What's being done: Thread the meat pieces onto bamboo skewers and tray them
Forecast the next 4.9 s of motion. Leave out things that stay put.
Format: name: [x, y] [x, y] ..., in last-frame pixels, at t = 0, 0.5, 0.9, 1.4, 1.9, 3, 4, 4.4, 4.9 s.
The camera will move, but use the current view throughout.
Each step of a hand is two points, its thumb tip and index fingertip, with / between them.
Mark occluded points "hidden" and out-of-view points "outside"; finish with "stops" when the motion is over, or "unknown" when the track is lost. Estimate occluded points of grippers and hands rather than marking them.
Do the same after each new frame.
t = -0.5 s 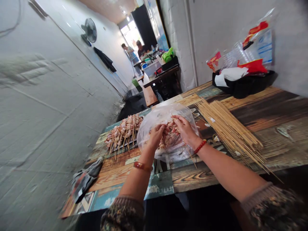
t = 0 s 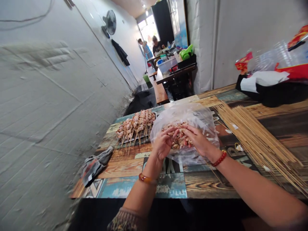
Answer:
bamboo skewer loaded with meat: [187, 140] [185, 141] [184, 142] [184, 143] [181, 142] [179, 141] [178, 140] [180, 140] [177, 142]
pale raw meat chunk: [176, 130] [175, 134] [174, 135] [173, 136] [166, 135] [169, 132] [171, 132] [174, 134] [171, 135]
left hand: [173, 136]/[174, 129] [175, 135]/[175, 132] [173, 136]/[174, 135] [173, 136]/[172, 136] [169, 133]/[168, 133] [170, 134]/[168, 134] [172, 135]/[171, 136] [174, 136]/[173, 138] [173, 134]/[177, 136]
right hand: [182, 130]/[178, 129] [177, 134]/[175, 132] [176, 136]/[176, 133] [177, 137]/[175, 133] [177, 137]/[176, 129] [176, 141]/[172, 131] [176, 140]/[173, 130] [176, 139]/[174, 133] [173, 142]/[171, 131]

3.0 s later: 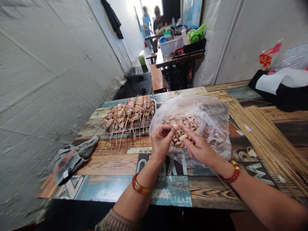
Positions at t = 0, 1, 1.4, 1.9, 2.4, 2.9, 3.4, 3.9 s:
bamboo skewer loaded with meat: [186, 139] [186, 139] [187, 139] [185, 141] [172, 139] [178, 141] [179, 143] [173, 138]
pale raw meat chunk: [175, 127] [177, 128] [180, 131] [178, 131] [163, 129] [164, 129] stops
left hand: [177, 130]/[173, 129] [178, 132]/[177, 133] [180, 133]/[179, 135] [182, 131]/[184, 134] [162, 123]/[161, 127] [175, 130]/[181, 131] [174, 133]/[182, 134] [162, 124]/[166, 128]
right hand: [183, 140]/[178, 126] [183, 139]/[179, 125] [183, 137]/[180, 129] [180, 141]/[178, 126] [178, 146]/[176, 148] [180, 141]/[179, 147] [182, 145]/[179, 146] [177, 146]/[175, 153]

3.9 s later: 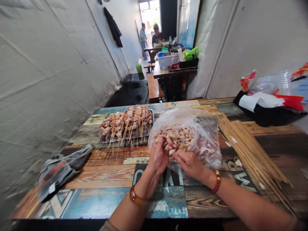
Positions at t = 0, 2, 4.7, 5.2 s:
bamboo skewer loaded with meat: [171, 148] [164, 144] hidden hidden
right hand: [175, 156]/[172, 163] [187, 136]/[185, 132] [176, 127]/[171, 125] [190, 170]/[182, 168]

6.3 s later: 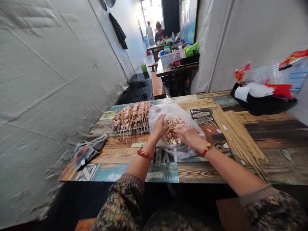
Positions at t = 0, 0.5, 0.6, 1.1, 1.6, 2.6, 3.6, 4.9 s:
clear plastic bag of meat pieces: [175, 130] [180, 132] [180, 131] [181, 133] [180, 129] [182, 130] [185, 126] [184, 120]
left hand: [167, 123]/[169, 116] [173, 124]/[173, 121] [175, 125]/[174, 124] [169, 116]/[169, 120] [171, 113]/[170, 115] [174, 139]/[168, 125] [171, 135]/[169, 125] [176, 133]/[173, 124]
right hand: [178, 134]/[174, 134] [184, 114]/[181, 108] [183, 112]/[181, 108] [183, 116]/[187, 122] [189, 111]/[188, 112] unknown

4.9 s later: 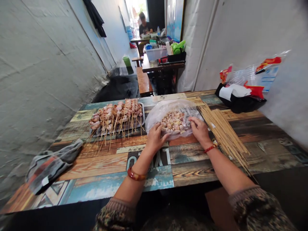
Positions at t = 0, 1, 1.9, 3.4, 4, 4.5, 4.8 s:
thin bamboo skewer: hidden hidden hidden [208, 118] [186, 114] [190, 113] [193, 114]
small pink meat piece: hidden [163, 129] [163, 128] [157, 130] [155, 131] [156, 131] [153, 130]
left hand: [168, 134]/[165, 125] [164, 132]/[166, 131] [165, 129]/[164, 128] [158, 126]/[161, 126] [156, 126]/[156, 130] [157, 131]/[157, 129] [155, 128]/[156, 127]
right hand: [192, 122]/[187, 121] [172, 129]/[167, 128] [172, 126]/[168, 122] [211, 117]/[210, 115] [182, 117]/[182, 117] [186, 111]/[182, 112] [189, 115]/[184, 109]

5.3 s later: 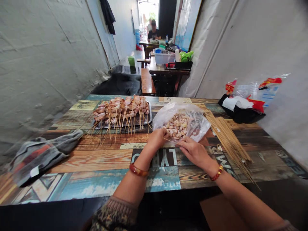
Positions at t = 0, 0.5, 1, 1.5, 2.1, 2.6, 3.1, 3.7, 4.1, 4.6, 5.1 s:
thin bamboo skewer: [177, 142] [178, 136] [175, 129] [169, 130] [175, 122] [173, 120] [185, 114] [175, 127] [177, 130] stops
small pink meat piece: [166, 131] [172, 134] [173, 129] [167, 131] [175, 124] [174, 123] [187, 117] hidden hidden hidden hidden
small pale meat piece: hidden hidden hidden hidden hidden [167, 125] [170, 132] [172, 128] [174, 129] [177, 130] [175, 133]
left hand: [169, 135]/[168, 139] [171, 139]/[172, 137] [174, 131]/[176, 128] [159, 122]/[160, 122] [163, 122]/[163, 124] [170, 124]/[169, 127] [173, 141]/[172, 140] [174, 125]/[169, 130] [177, 127]/[173, 133] [179, 130]/[176, 132] [180, 129]/[176, 133]
right hand: [181, 148]/[175, 145] [178, 138]/[177, 137] [177, 131]/[176, 137] [169, 133]/[167, 133] [174, 126]/[173, 127] [175, 123]/[171, 125] [190, 118]/[183, 114] [175, 133]/[172, 129] [176, 131]/[173, 133] [177, 132]/[173, 131] [176, 132]/[173, 134]

